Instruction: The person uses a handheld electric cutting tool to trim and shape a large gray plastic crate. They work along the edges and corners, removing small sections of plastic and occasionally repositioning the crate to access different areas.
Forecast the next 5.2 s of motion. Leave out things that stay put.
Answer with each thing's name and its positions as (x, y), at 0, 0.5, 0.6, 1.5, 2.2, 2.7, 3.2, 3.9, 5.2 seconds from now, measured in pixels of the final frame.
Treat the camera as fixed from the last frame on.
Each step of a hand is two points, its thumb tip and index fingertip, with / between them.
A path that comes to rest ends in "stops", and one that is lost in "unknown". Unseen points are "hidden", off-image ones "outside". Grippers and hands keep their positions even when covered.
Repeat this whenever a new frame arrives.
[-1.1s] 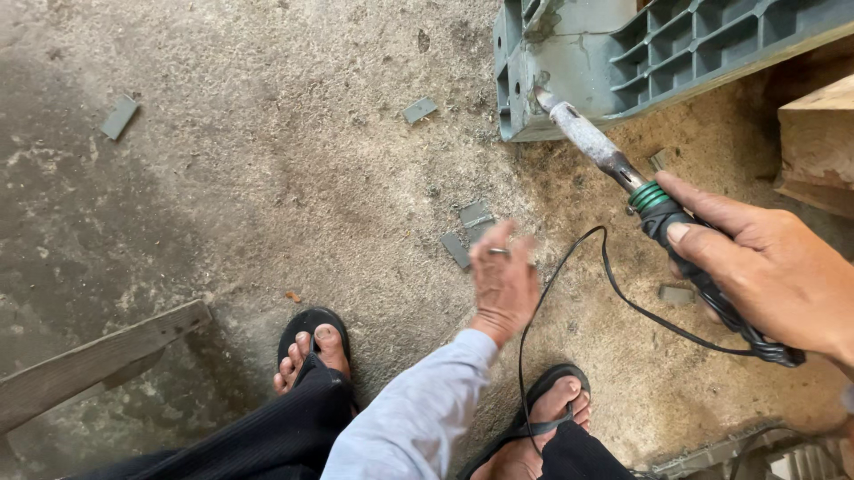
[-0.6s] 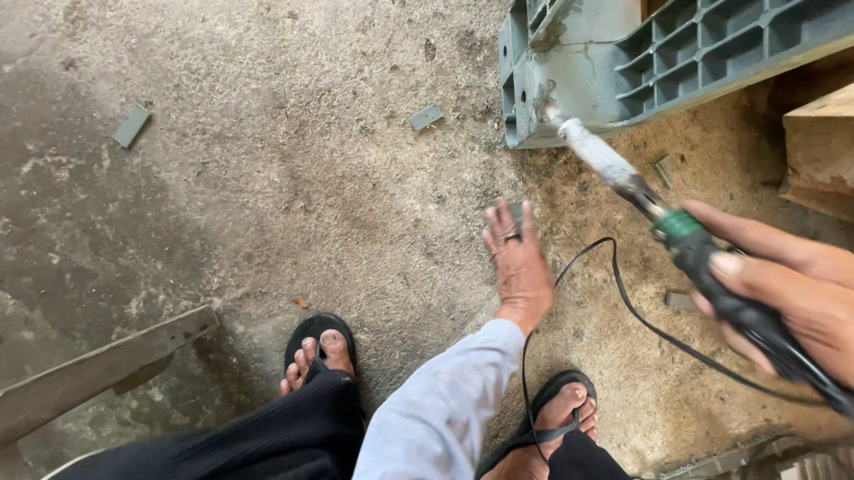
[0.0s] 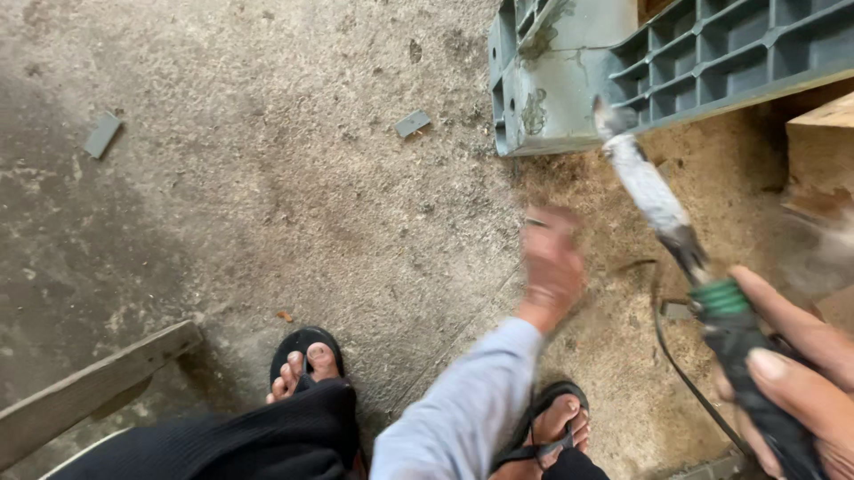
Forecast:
electric hot cutting tool with green and black handle: (714, 293) (665, 260) (666, 255) (677, 120) hidden hidden hidden hidden hidden
left hand: (589, 230)/(573, 210) (495, 165)/(484, 127) (499, 196)/(502, 152) unknown
right hand: (763, 375)/(762, 307) (683, 313)/(684, 253) (684, 308)/(692, 248) (733, 184)/(678, 160) unknown

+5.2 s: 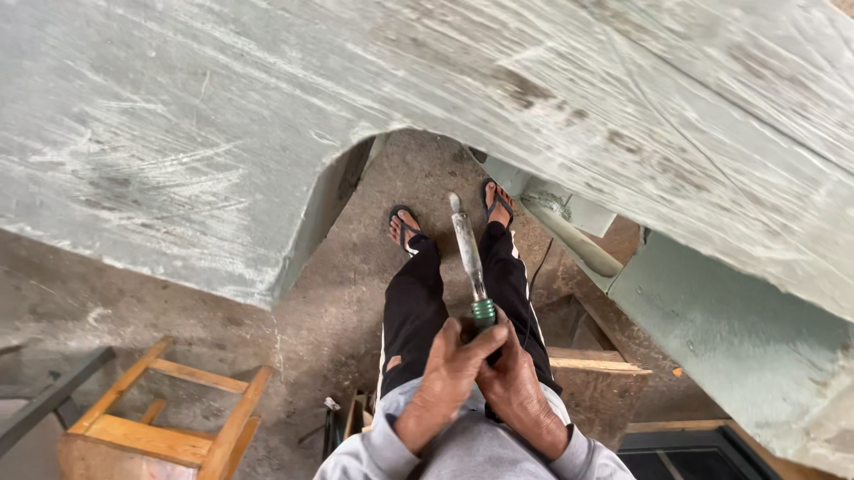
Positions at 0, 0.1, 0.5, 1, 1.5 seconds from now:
electric hot cutting tool with green and black handle: (482, 309) (492, 299) (515, 301) (559, 286) hidden
left hand: (498, 323)/(485, 328) (521, 324)/(503, 317) (524, 325)/(515, 317) (579, 295)/(577, 256) (590, 276)/(617, 248)
right hand: (475, 355)/(496, 303) (476, 351)/(504, 296) (530, 388)/(520, 344) (582, 374)/(573, 376) outside

